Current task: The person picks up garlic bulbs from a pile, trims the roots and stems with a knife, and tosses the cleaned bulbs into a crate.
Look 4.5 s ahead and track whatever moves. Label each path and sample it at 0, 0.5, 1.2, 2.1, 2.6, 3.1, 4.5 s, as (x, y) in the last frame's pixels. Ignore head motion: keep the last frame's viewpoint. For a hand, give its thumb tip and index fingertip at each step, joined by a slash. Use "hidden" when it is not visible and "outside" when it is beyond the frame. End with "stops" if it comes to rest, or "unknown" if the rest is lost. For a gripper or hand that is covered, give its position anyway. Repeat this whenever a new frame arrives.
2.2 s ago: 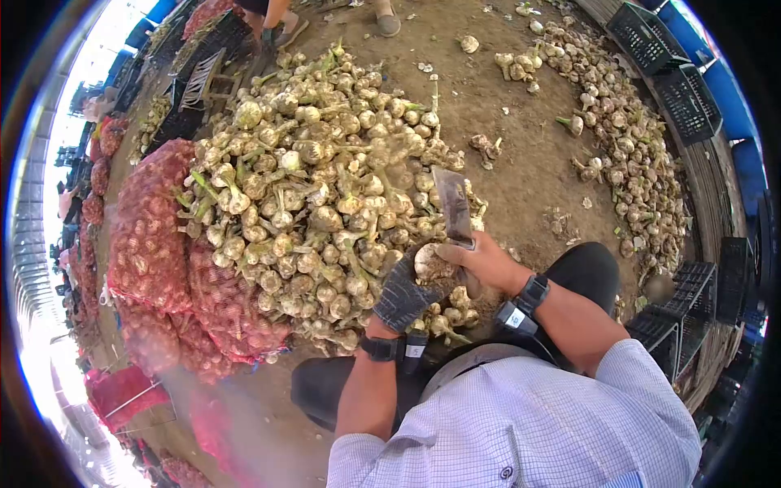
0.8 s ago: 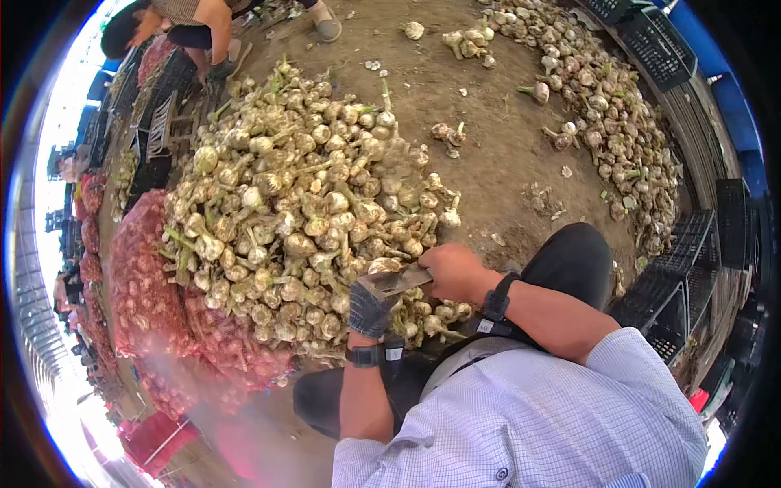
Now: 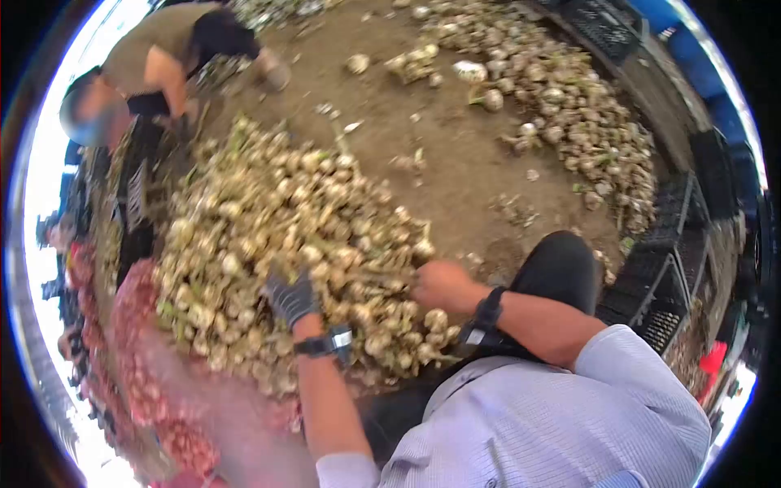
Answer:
broad-bladed knife: (388, 277) (385, 281) (377, 302) (367, 295) (377, 335) (391, 275) (381, 258)
garlic bulb: hidden (284, 274) (342, 370) (369, 324) (364, 319) (356, 347) hidden
left hand: (301, 261)/(273, 261) (299, 271)/(288, 277) (330, 351)/(348, 344) (392, 332)/(375, 311) (386, 339)/(381, 328) (369, 341)/(359, 326) (390, 328)/(393, 316)
right hand: (419, 292)/(432, 291) (414, 293)/(424, 288) (401, 309)/(411, 298) (379, 321)/(387, 313) (404, 332)/(402, 317) (422, 295)/(431, 280) (380, 305)/(384, 296)

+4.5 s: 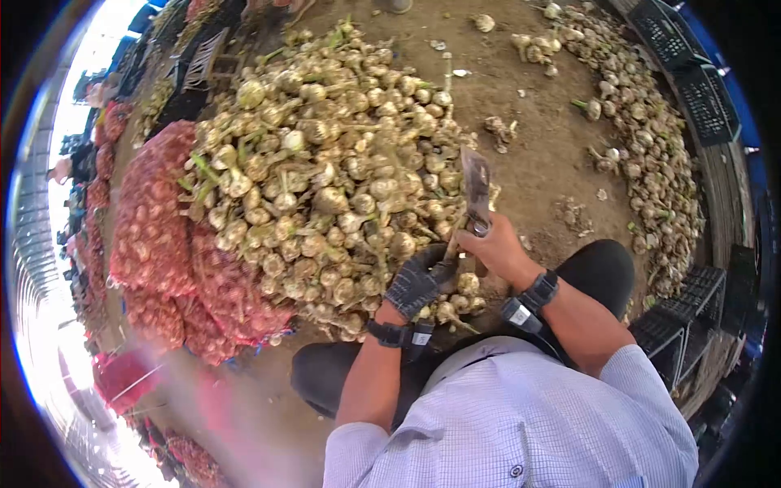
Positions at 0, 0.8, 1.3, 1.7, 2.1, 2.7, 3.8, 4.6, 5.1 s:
broad-bladed knife: (477, 189) (427, 248) (444, 243) (432, 264) (433, 237) (591, 159) (450, 220) (431, 270) (425, 265)
garlic bulb: (444, 266) (429, 262) (422, 244) (428, 244) (418, 254) hidden hidden hidden hidden
garlic bulb: hidden hidden hidden hidden hidden hidden (422, 250) (418, 248) (405, 249)
left hand: (450, 264)/(454, 255) (428, 260)/(430, 250) (437, 260)/(429, 238) (440, 272)/(432, 251) (430, 260)/(426, 251) (420, 258)/(401, 232) (439, 266)/(427, 241) (439, 281)/(423, 239) (431, 271)/(423, 257)
right hand: (458, 234)/(461, 229) (436, 279)/(445, 256) (454, 259)/(459, 254) (460, 274)/(463, 257) (465, 258)/(474, 250) (540, 161)/(527, 163) (447, 253)/(456, 251) (461, 275)/(468, 258) (453, 270)/(459, 254)

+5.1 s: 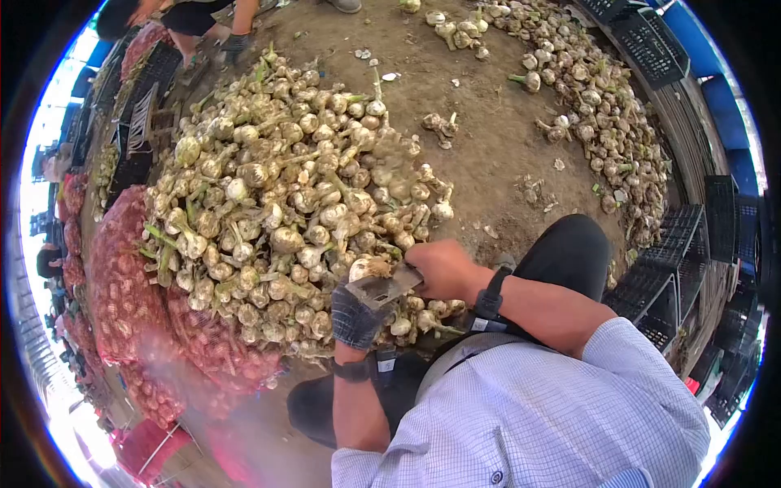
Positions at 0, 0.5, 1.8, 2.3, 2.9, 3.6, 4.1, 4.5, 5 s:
broad-bladed knife: (387, 287) (406, 209) (428, 235) (404, 247) (382, 239) (427, 240) (402, 227) (403, 253) (398, 306)
garlic bulb: (369, 270) (382, 269) (509, 124) (570, 106) stops
large garlic bulb: hidden hidden hidden hidden (390, 294) (380, 300) (384, 287) (385, 287) (383, 280)
left hand: (394, 293)/(383, 280) (415, 289)/(383, 255) (389, 207)/(356, 180) (301, 233)/(262, 229) (394, 293)/(386, 277) (385, 295)/(378, 277) (383, 291)/(382, 267) (407, 299)/(390, 272) (409, 302)/(403, 282)
right hand: (416, 285)/(419, 268) (403, 253)/(406, 256) (434, 250)/(450, 249) (432, 260)/(443, 257) (400, 271)/(401, 265) (433, 268)/(446, 260) (394, 281)/(395, 259) (413, 284)/(421, 273) (430, 304)/(432, 285)

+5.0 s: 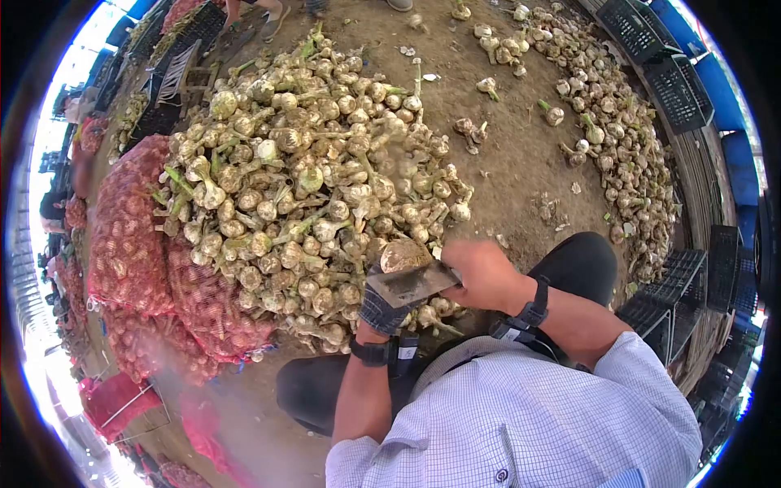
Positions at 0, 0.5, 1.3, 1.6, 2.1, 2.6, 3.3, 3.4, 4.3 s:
broad-bladed knife: (415, 284) (411, 281) (431, 237) (444, 233) (440, 243) (433, 218) (427, 245) (431, 240) (411, 259)
large garlic bulb: (403, 257) (397, 258) (419, 290) (378, 244) hidden hidden hidden hidden hidden
garlic bulb: hidden hidden hidden hidden hidden (288, 228) (396, 300) (387, 281) (401, 247)
left hand: (425, 283)/(421, 263) (421, 290)/(412, 272) (429, 293)/(419, 272) (409, 252)/(402, 236) (309, 263)/(305, 239) (306, 237)/(300, 229) (402, 282)/(410, 263) (390, 270)/(394, 253) (423, 273)/(415, 248)
right hand: (446, 286)/(451, 268) (444, 285)/(445, 261) (456, 267)/(465, 264) (447, 247)/(457, 250) (443, 253)/(458, 257) (439, 253)/(446, 269) (447, 261)/(453, 254) (447, 256)/(457, 250) (436, 267)/(445, 256)

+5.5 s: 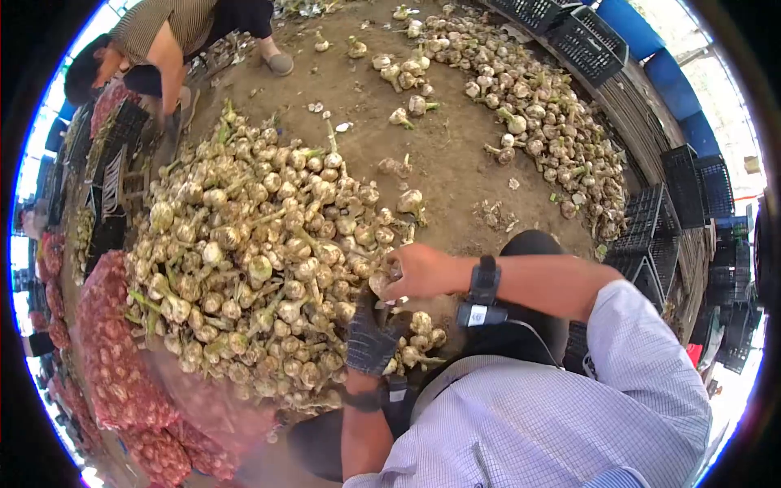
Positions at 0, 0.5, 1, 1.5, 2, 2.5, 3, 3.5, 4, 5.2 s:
broad-bladed knife: (388, 266) (434, 189) (454, 164) (458, 133) (360, 192) (369, 245) (363, 284) (372, 320) (374, 333) hidden
garlic bulb: (411, 201) (411, 201) (446, 132) (447, 111) stops
brownish broken garlic clump: (394, 167) (394, 167) (394, 167) (459, 128) (483, 143) stops
garlic bulb: hidden hidden hidden hidden hidden (366, 263) (353, 309) (366, 307) (356, 327) hidden
left hand: (405, 314)/(382, 287) (387, 335)/(365, 317) (390, 345)/(375, 331) (395, 353)/(380, 341) (404, 344)/(384, 340) (384, 289)/(376, 277) (379, 308)/(362, 297) (392, 320)/(385, 308) (384, 338)/(375, 327) (382, 310)/(368, 294)
right hand: (387, 292)/(397, 273) (433, 192)/(446, 194) (446, 173)/(456, 179) (449, 152)/(456, 164) (367, 201)/(370, 187) (389, 262)/(373, 245) (378, 296)/(365, 286) (394, 308)/(387, 290) (394, 324)/(391, 309) (367, 318)/(366, 307)

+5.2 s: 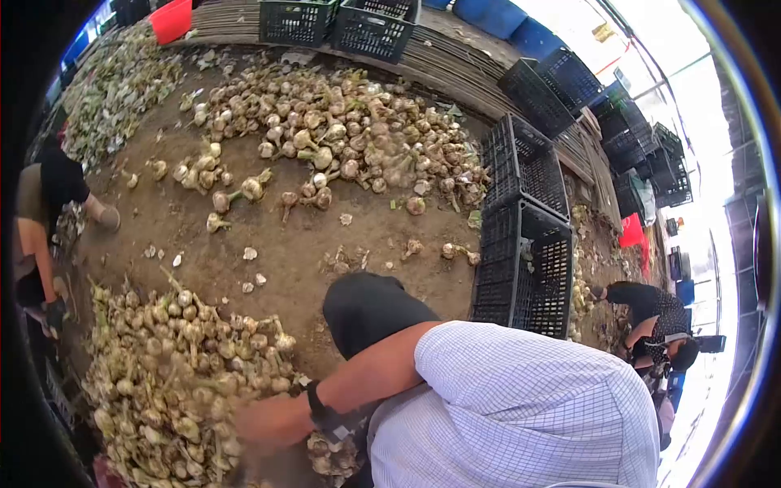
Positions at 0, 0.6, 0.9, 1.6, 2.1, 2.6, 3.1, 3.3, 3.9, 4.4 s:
broad-bladed knife: hidden (268, 442) (245, 418) (236, 185) (205, 315) (188, 343) (173, 376) (220, 386) (321, 400) (325, 379)
black plastic crate: hidden hidden hidden outside (500, 471) outside outside outside outside hidden
left hand: (278, 426)/(261, 418) (287, 464)/(274, 454) (281, 460)/(275, 454) outside (488, 472)/(476, 473) outside outside outside outside (251, 479)/(242, 467)
right hand: (265, 446)/(258, 438) (286, 425)/(283, 415) (265, 432)/(271, 419) (244, 203)/(235, 184) (218, 334)/(208, 302) (201, 360)/(186, 324) (194, 391)/(181, 362) (238, 402)/(226, 379) (340, 405)/(335, 389) (348, 399)/(355, 388)

